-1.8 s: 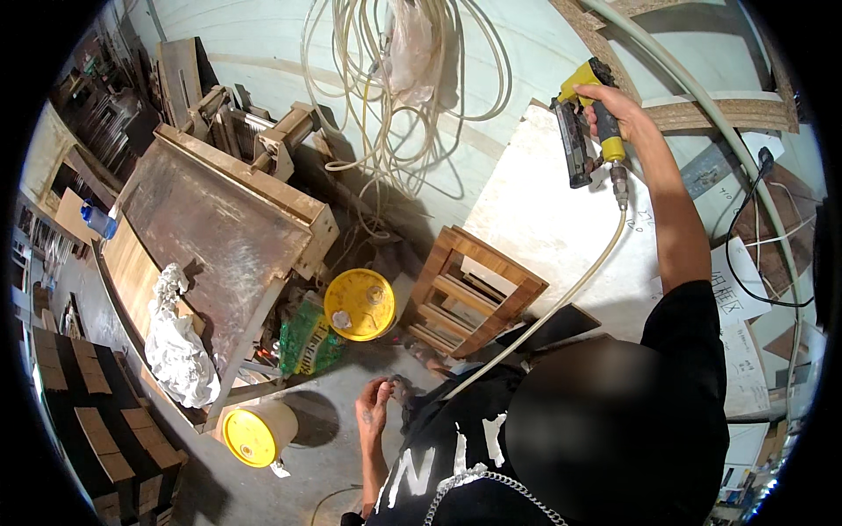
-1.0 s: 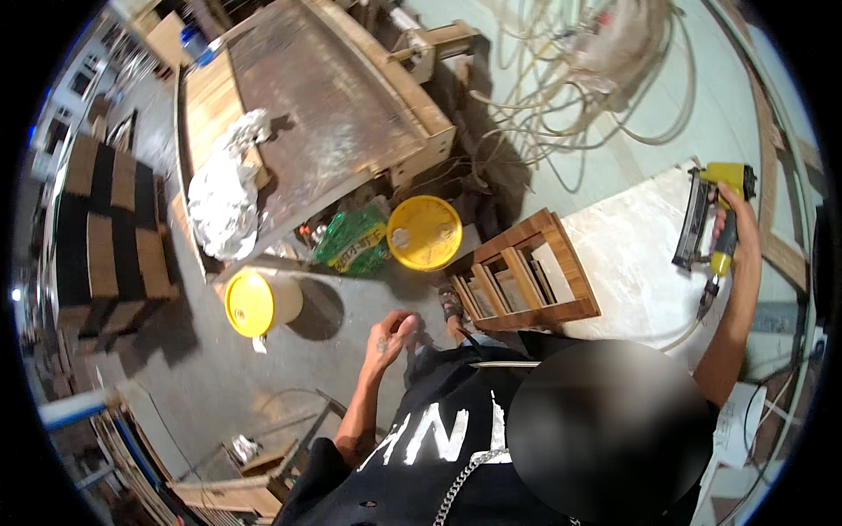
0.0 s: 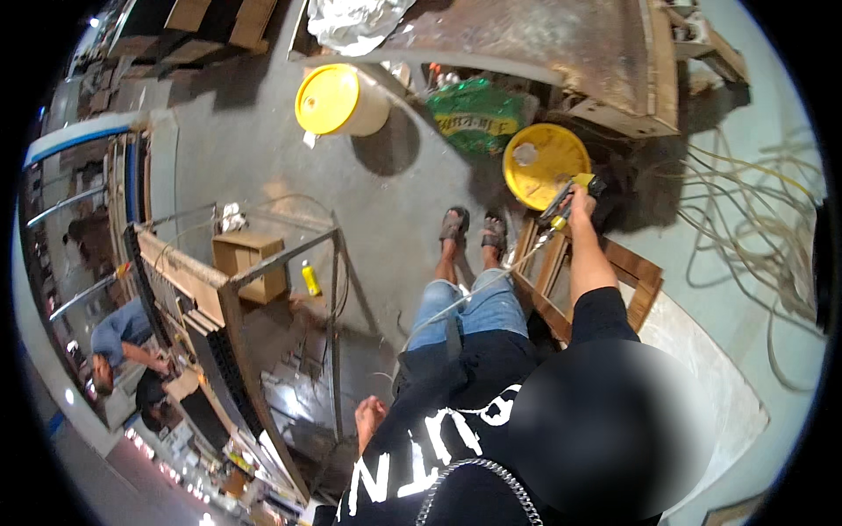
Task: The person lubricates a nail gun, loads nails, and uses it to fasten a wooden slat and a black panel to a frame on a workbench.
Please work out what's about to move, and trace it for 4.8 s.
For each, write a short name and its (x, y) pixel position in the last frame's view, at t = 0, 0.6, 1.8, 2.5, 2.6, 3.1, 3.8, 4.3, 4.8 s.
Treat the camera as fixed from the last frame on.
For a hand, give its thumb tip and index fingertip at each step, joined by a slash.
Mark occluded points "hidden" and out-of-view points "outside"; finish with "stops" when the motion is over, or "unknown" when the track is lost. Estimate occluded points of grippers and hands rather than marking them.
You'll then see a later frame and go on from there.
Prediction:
yellow pneumatic nail gun: (570, 199) (569, 189) (567, 175) (571, 174) (569, 177) (568, 173) (519, 190) (349, 301) (310, 429)
left hand: (372, 396)/(378, 399) (409, 438)/(419, 441) (424, 433)/(437, 437) (432, 444)/(442, 445) (433, 447)/(443, 447) (451, 440)/(459, 437) (456, 389)/(460, 383) (417, 413)/(425, 405) (422, 418)/(430, 413)
right hand: (573, 184)/(570, 192) (571, 173)/(569, 181) (562, 158)/(562, 163) (565, 157)/(566, 162) (565, 158)/(566, 163) (566, 154)/(567, 159) (505, 187)/(510, 193) (326, 311)/(330, 312) (307, 435)/(309, 433)

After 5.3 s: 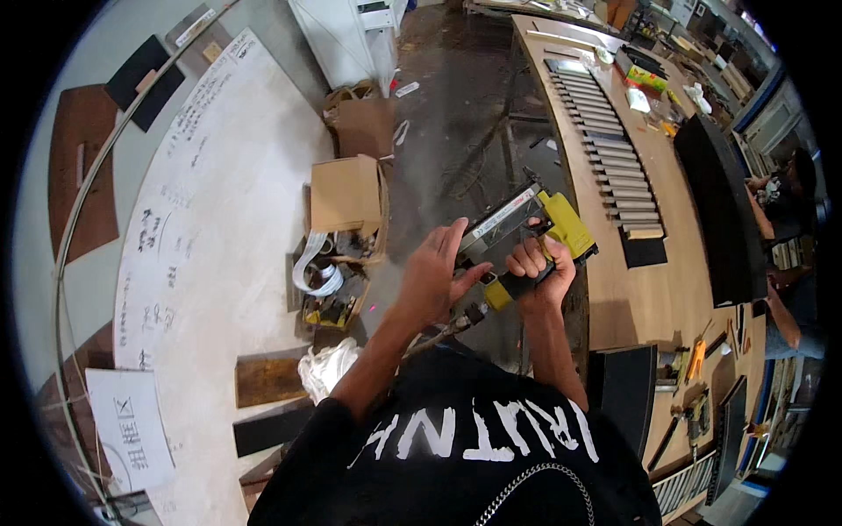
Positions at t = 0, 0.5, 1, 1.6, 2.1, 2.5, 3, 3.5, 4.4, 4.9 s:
yellow pneumatic nail gun: (533, 237) (551, 106) (598, 117) (650, 323) (648, 309) (642, 312) stops
left hand: (486, 267)/(463, 219) (443, 184)/(423, 125) (516, 61)/(536, 81) (569, 103)/(567, 112) (522, 128)/(520, 133) (533, 89)/(531, 89) (515, 59)/(511, 78) (516, 59)/(507, 76) (508, 60)/(501, 76) (512, 61)/(514, 76)
right hand: (552, 238)/(534, 220) (575, 132)/(560, 108) (588, 124)/(582, 119) (650, 307)/(650, 318) (624, 287)/(639, 297) (593, 280)/(604, 294) (593, 296)/(597, 319) (592, 299)/(595, 322) (592, 280)/(596, 301) (590, 275)/(596, 293)

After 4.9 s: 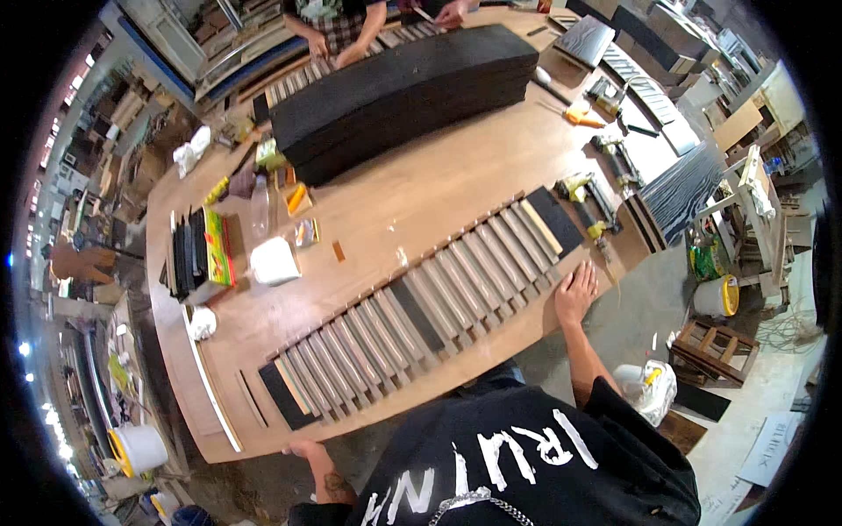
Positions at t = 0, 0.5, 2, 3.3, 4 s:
long black wood-grain panel: (401, 76) (401, 76) (435, 99) (411, 288) (401, 297)
left hand: (280, 444)/(298, 433) (376, 438)/(392, 441) (394, 451)/(406, 440) (403, 335)/(428, 313) (363, 365)/(381, 356)
right hand: (570, 274)/(583, 261) (498, 150)/(510, 126) (480, 103)/(474, 100) (643, 205)/(645, 217) (598, 185)/(609, 188)

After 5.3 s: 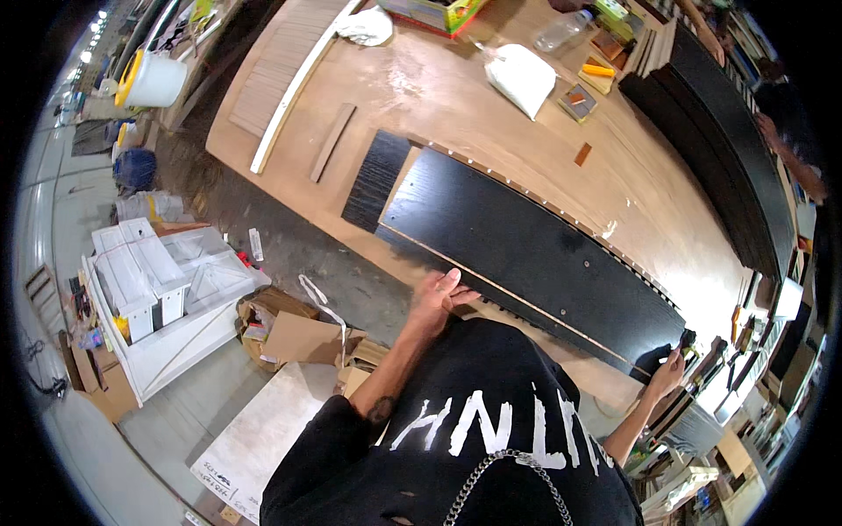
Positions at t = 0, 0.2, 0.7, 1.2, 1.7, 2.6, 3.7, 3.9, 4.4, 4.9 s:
long black wood-grain panel: (539, 263) (543, 265) (554, 282) (557, 279) (560, 273) (559, 278) (543, 252) (551, 263) (564, 270) (560, 282)
left hand: (458, 269)/(456, 276) (451, 272)/(448, 273) (438, 264)/(439, 262) (451, 268)/(454, 286) (414, 183)/(384, 171) (425, 182)/(387, 163) (515, 194)/(501, 163) (530, 198)/(517, 185) (512, 194)/(503, 183) (445, 160)/(433, 157)
right hand: (675, 352)/(672, 356) (673, 348)/(672, 347) (660, 337)/(661, 340) (658, 333)/(662, 336) (664, 313)/(675, 320) (670, 324)/(671, 329) (606, 244)/(618, 240) (601, 241)/(608, 242) (618, 251)/(622, 254) (653, 300)/(657, 301)

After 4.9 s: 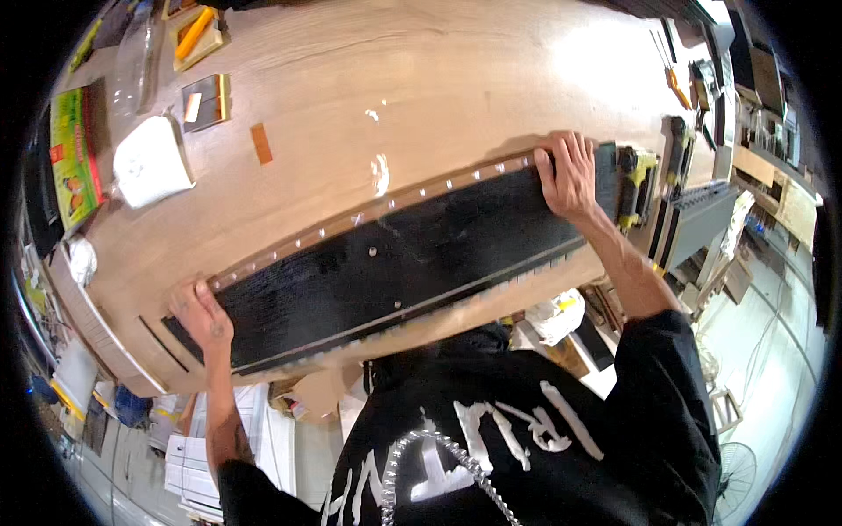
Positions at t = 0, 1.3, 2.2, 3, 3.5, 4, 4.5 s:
long black wood-grain panel: (384, 272) (385, 260) (377, 249) (380, 239) (376, 244) (396, 233) (422, 238)
left hand: (203, 286)/(201, 282) (254, 278)/(219, 259) (205, 281)/(173, 282) (260, 345)/(222, 336) (254, 348)/(225, 343) (349, 242)/(310, 207) (550, 177)/(545, 136)
right hand: (534, 154)/(544, 147) (523, 191)/(538, 153) (546, 150)/(570, 128) (563, 218)/(590, 178) (568, 212)/(587, 174) (560, 221)/(584, 177) (613, 192)/(637, 176)

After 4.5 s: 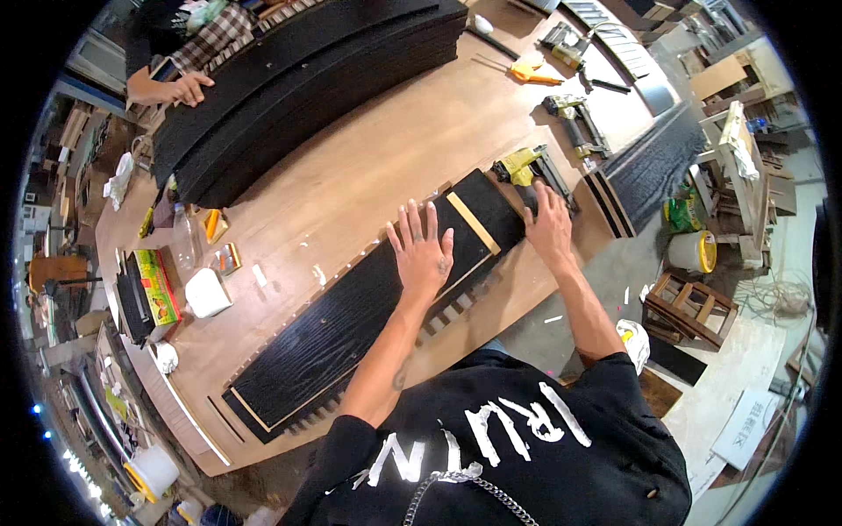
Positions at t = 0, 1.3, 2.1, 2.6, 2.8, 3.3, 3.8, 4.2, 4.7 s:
yellow pneumatic nail gun: (534, 178) (473, 202) (471, 198) (471, 199) (463, 206) (456, 206) (453, 209) (454, 210) (443, 223)
long black wood-grain panel: (364, 313) (371, 295) (375, 293) (371, 298) (371, 294) (370, 297) (370, 300) (369, 304) (365, 306)
left hand: (449, 233)/(429, 206) (456, 242)/(440, 210) (455, 241)/(422, 219) (452, 245)/(419, 221) (405, 268)/(374, 250) (392, 276)/(364, 263) stops
right hand: (529, 213)/(538, 184) (474, 223)/(482, 227) (475, 221)/(482, 222) (473, 223)/(483, 227) (466, 230)/(474, 233) (458, 228)/(468, 234) (457, 231)/(467, 237) (456, 229)/(471, 235) (445, 245)/(457, 250)

